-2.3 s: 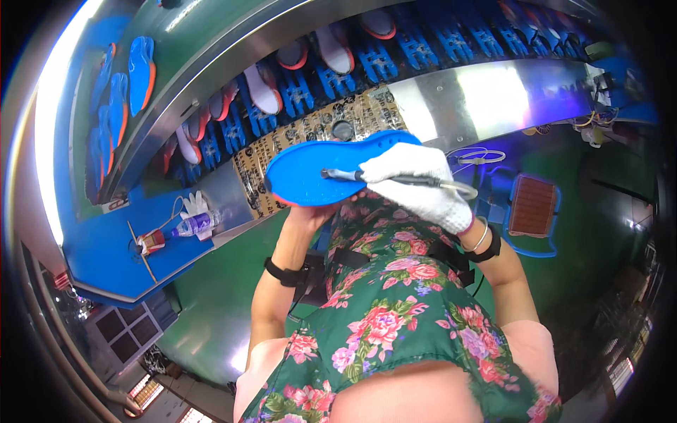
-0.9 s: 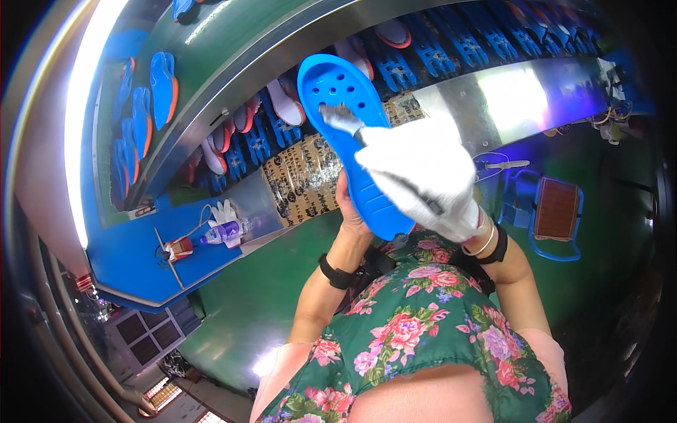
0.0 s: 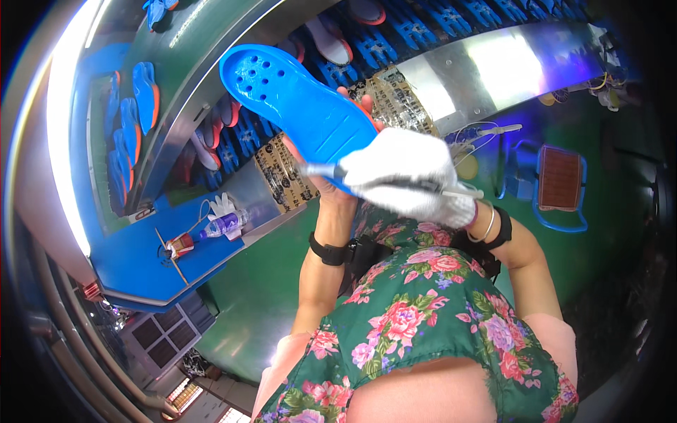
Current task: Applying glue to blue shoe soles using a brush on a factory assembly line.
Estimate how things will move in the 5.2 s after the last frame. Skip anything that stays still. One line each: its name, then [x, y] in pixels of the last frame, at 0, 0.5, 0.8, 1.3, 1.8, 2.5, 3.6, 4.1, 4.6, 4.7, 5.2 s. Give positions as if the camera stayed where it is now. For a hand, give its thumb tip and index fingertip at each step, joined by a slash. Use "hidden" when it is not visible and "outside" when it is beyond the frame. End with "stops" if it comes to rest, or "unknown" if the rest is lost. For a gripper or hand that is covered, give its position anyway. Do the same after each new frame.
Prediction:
glue brush with feed tube: [344, 172] [353, 174] [356, 172] [357, 208] [351, 211] [348, 208] [341, 186] [359, 143] [374, 142] [380, 137] [429, 134]
blue shoe sole with orange edge: [305, 116] [302, 116] [308, 108] [325, 105] [332, 110] [341, 107] [288, 121] [157, 78] [148, 71] stops
left hand: [274, 140]/[333, 91] [264, 138]/[333, 92] [268, 135]/[342, 98] [276, 119]/[352, 100] [281, 109]/[352, 92] [294, 113]/[353, 109] [254, 148]/[316, 116] [143, 113]/[174, 72] [155, 103]/[163, 92] [174, 71]/[189, 58] unknown
right hand: [366, 187]/[352, 176] [371, 201]/[357, 193] [376, 198]/[364, 187] [377, 230]/[366, 225] [378, 224]/[368, 218] [377, 223]/[361, 219] [368, 188]/[353, 176] [369, 145]/[362, 136] [382, 143]/[378, 135] [388, 138]/[383, 130] [434, 137]/[432, 131]

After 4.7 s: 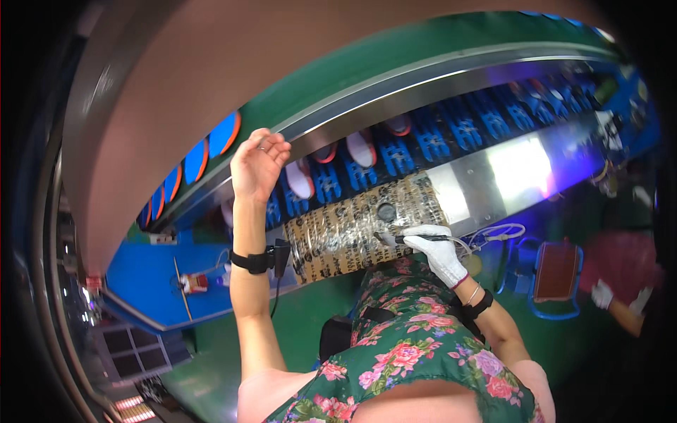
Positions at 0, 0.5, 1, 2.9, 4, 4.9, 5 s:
glue brush with feed tube: [402, 239] [441, 241] [454, 236] [386, 228] [401, 265] [408, 254] [405, 272]
blue shoe sole with orange edge: hidden [432, 1] [405, 12] [395, 223] [375, 225] [366, 210] [370, 206]
left hand: [252, 138]/[266, 132] [436, 25]/outside [388, 23]/[378, 22] [344, 218]/[396, 194] [323, 217]/[388, 202] [315, 205]/[377, 202] [318, 196]/[382, 189]
right hand: [408, 240]/[405, 233] [444, 244]/[443, 238] [458, 240]/[455, 233] [407, 248]/[397, 233] [411, 287]/[403, 280] [417, 276]/[414, 270] [414, 290]/[408, 283]

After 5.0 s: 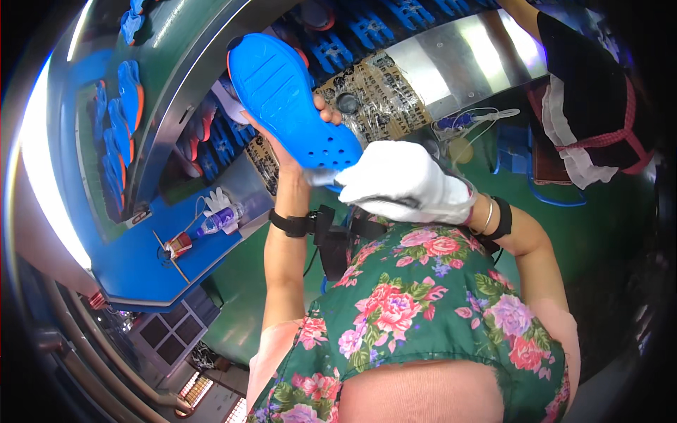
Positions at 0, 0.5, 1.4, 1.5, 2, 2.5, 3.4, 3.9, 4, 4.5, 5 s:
glue brush with feed tube: [345, 180] [345, 206] [373, 114] [378, 122] [378, 110] [354, 60] [345, 116] [356, 104] [355, 131] [370, 148] [378, 150]
blue shoe sole with orange edge: [293, 111] [313, 112] [354, 120] [356, 127] [355, 107] [357, 107] [323, 84] [307, 79] [308, 76] [316, 75] [339, 70]
left hand: [236, 120]/[306, 87] [250, 95]/[336, 82] [334, 113]/[356, 100] [345, 125]/[362, 114] [304, 139]/[358, 108] [333, 132]/[366, 105] [292, 106]/[359, 64] [270, 98]/[333, 52] [271, 96]/[338, 50] [267, 99]/[345, 54] [289, 86]/[367, 65]
right hand: [364, 199]/[350, 193] [370, 213]/[357, 210] [390, 125]/[380, 111] [391, 133]/[383, 120] [396, 128]/[391, 115] [378, 112]/[352, 91] [372, 130]/[363, 114] [376, 141]/[367, 127] [372, 159]/[359, 148] [387, 170]/[382, 164] [396, 172]/[390, 167]

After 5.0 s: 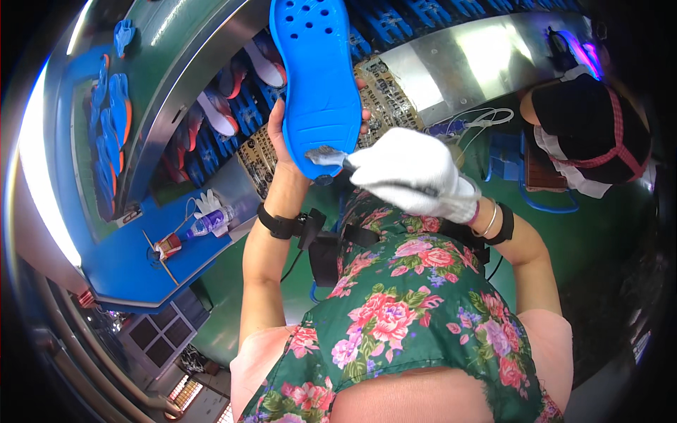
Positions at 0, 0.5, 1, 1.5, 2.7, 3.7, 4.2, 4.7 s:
glue brush with feed tube: [351, 163] [357, 174] [354, 149] [397, 26] [357, 145] [406, 125] [457, 119] [424, 119]
blue shoe sole with orange edge: [319, 82] [353, 80] [351, 74] [355, 96] [134, 87] hidden hidden [128, 84]
left hand: [270, 99]/[348, 77] [292, 89]/[367, 77] [294, 85]/[364, 77] [306, 95]/[371, 94] [127, 127]/[151, 79] outside outside [209, 70]/[180, 55]
right hand: [369, 184]/[362, 179] [376, 201]/[361, 196] [372, 179]/[368, 172] [408, 60]/[400, 46] [375, 145]/[367, 134] [416, 127]/[412, 118] [463, 123]/[458, 114] [432, 119]/[426, 111]

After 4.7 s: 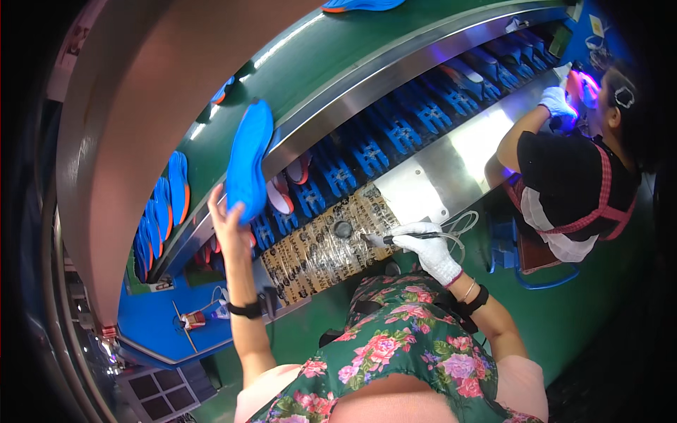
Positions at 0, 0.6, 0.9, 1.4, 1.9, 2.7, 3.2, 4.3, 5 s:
glue brush with feed tube: [391, 240] [378, 241] [328, 252] [305, 233] [300, 257] [312, 266] [315, 279] [337, 293] [345, 252]
blue shoe sole with orange edge: [249, 161] [304, 234] [322, 253] [326, 258] [317, 252] [310, 251] [293, 252] [303, 247] [323, 248]
left hand: [240, 205]/[219, 186] [313, 246]/[324, 207] [285, 257]/[316, 223] [295, 264]/[333, 226] [283, 256]/[323, 220] [271, 260]/[302, 230] [260, 263]/[315, 242] [262, 241]/[317, 227] [301, 243]/[331, 233]
right hand: [398, 239]/[393, 233] [393, 245]/[387, 232] [344, 259]/[338, 249] [332, 275]/[319, 270] [323, 263]/[309, 255] [331, 273]/[318, 265] [330, 298]/[317, 293] [354, 312]/[337, 309] [357, 256]/[352, 246]

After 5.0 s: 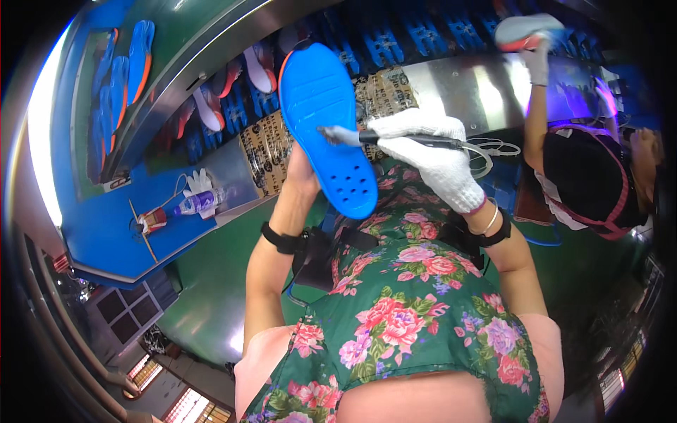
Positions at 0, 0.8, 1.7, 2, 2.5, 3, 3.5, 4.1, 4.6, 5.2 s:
glue brush with feed tube: [368, 136] [374, 134] [348, 98] [359, 92] [345, 140] [352, 172] [359, 193] [359, 202] [365, 197] [351, 217]
blue shoe sole with orange edge: [327, 129] [339, 118] [342, 118] [325, 113] [312, 96] [303, 100] [314, 96] [337, 110] [362, 113] [340, 98]
left hand: [294, 120]/[337, 114] [292, 141]/[353, 103] [319, 140]/[358, 116] [300, 130]/[344, 101] [279, 116]/[342, 78] [262, 117]/[330, 74] [267, 119]/[349, 89] [275, 115]/[360, 100] [295, 116]/[369, 115] [282, 100]/[359, 88]
right hand: [384, 146]/[379, 130] [391, 155]/[388, 138] [373, 144]/[354, 120] [379, 135]/[372, 114] [355, 177]/[344, 164] [371, 186]/[364, 174] [373, 216]/[362, 212] [383, 218]/[375, 210] [385, 221]/[373, 215] [371, 229]/[366, 222]

